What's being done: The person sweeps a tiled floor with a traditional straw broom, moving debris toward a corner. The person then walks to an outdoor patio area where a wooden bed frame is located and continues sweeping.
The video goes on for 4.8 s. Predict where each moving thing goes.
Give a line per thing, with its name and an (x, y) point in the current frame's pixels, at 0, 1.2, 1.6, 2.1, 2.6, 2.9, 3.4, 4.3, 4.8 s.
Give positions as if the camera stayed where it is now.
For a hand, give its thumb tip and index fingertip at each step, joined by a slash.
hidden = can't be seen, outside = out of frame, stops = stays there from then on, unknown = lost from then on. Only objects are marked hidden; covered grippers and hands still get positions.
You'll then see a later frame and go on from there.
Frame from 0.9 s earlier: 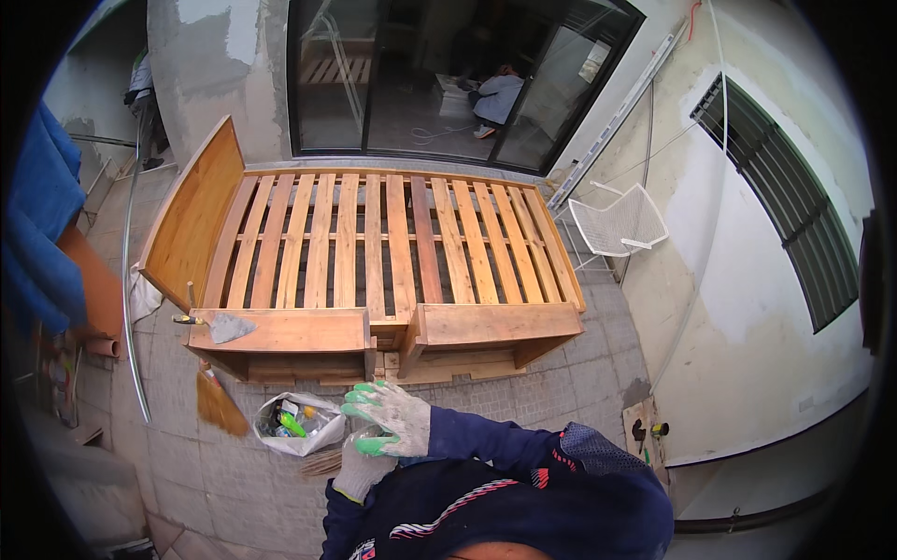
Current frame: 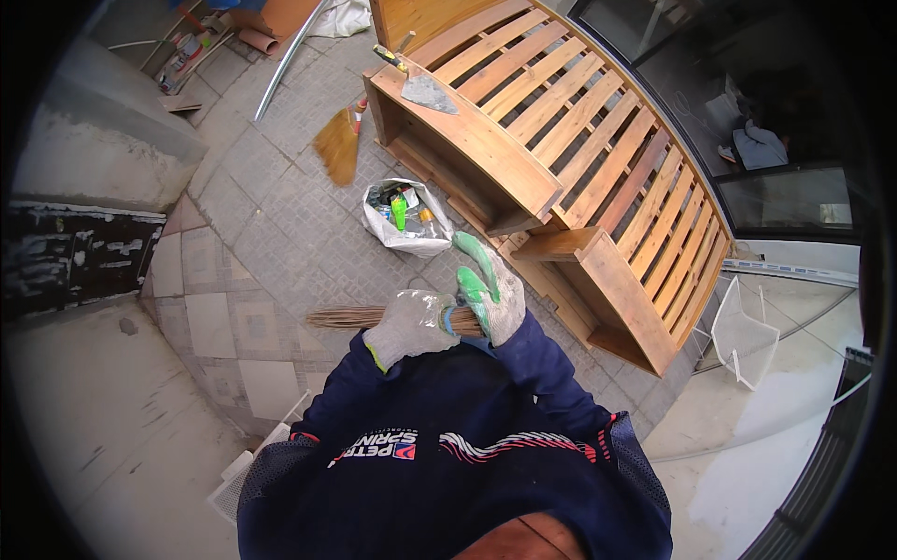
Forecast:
straw broom with wooden handle: (356, 119) (356, 119) (356, 119) (356, 119) (356, 119) (356, 119) (363, 141) (239, 128) (181, 168)
brown stick bundle broom: (381, 318) (333, 127) (377, 137) (378, 152) stops
clear plastic bottle: (435, 308) (322, 143) (366, 140) (339, 148) (316, 156) (352, 68) (289, 68) (139, 98) (90, 151)
left hand: (455, 334)/(446, 310) (350, 134)/(347, 125) (385, 143)/(382, 137) (390, 135)/(393, 128) (330, 156)/(321, 149) (369, 74)/(372, 59) (412, 68)/(419, 59) (152, 70)/(154, 57) (89, 130)/(90, 120)
right hand: (461, 281)/(466, 244) (466, 327)/(464, 336) (365, 349)/(370, 358) (352, 347)/(355, 358) (372, 370)/(375, 375) (357, 356)/(358, 364) (344, 342)/(347, 349) (391, 305)/(393, 308) (398, 288)/(399, 295)

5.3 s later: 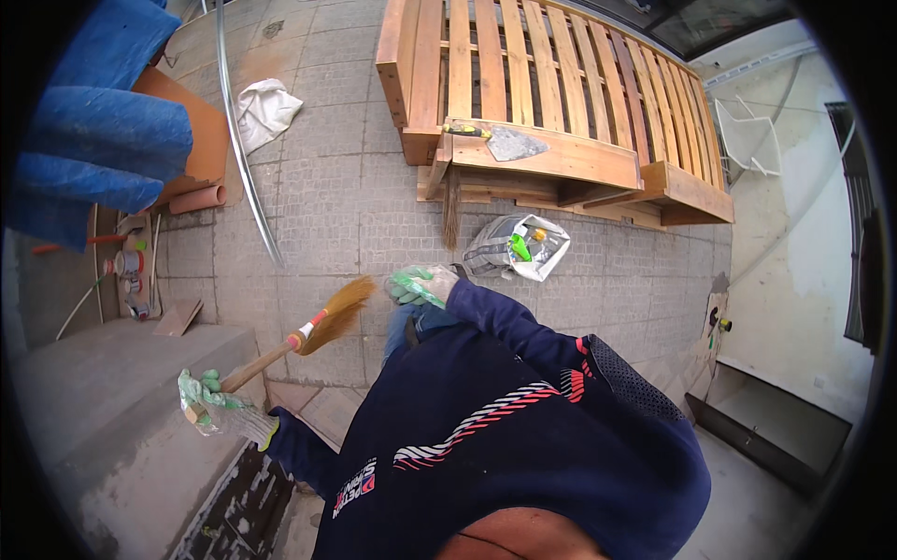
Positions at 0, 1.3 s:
straw broom with wooden handle: (301, 337) (281, 114)
clear plastic bottle: (210, 413) (221, 130)
left hand: (196, 388)/(185, 375) (262, 138)/(233, 103)
right hand: (409, 277)/(395, 277) (268, 118)/(265, 131)

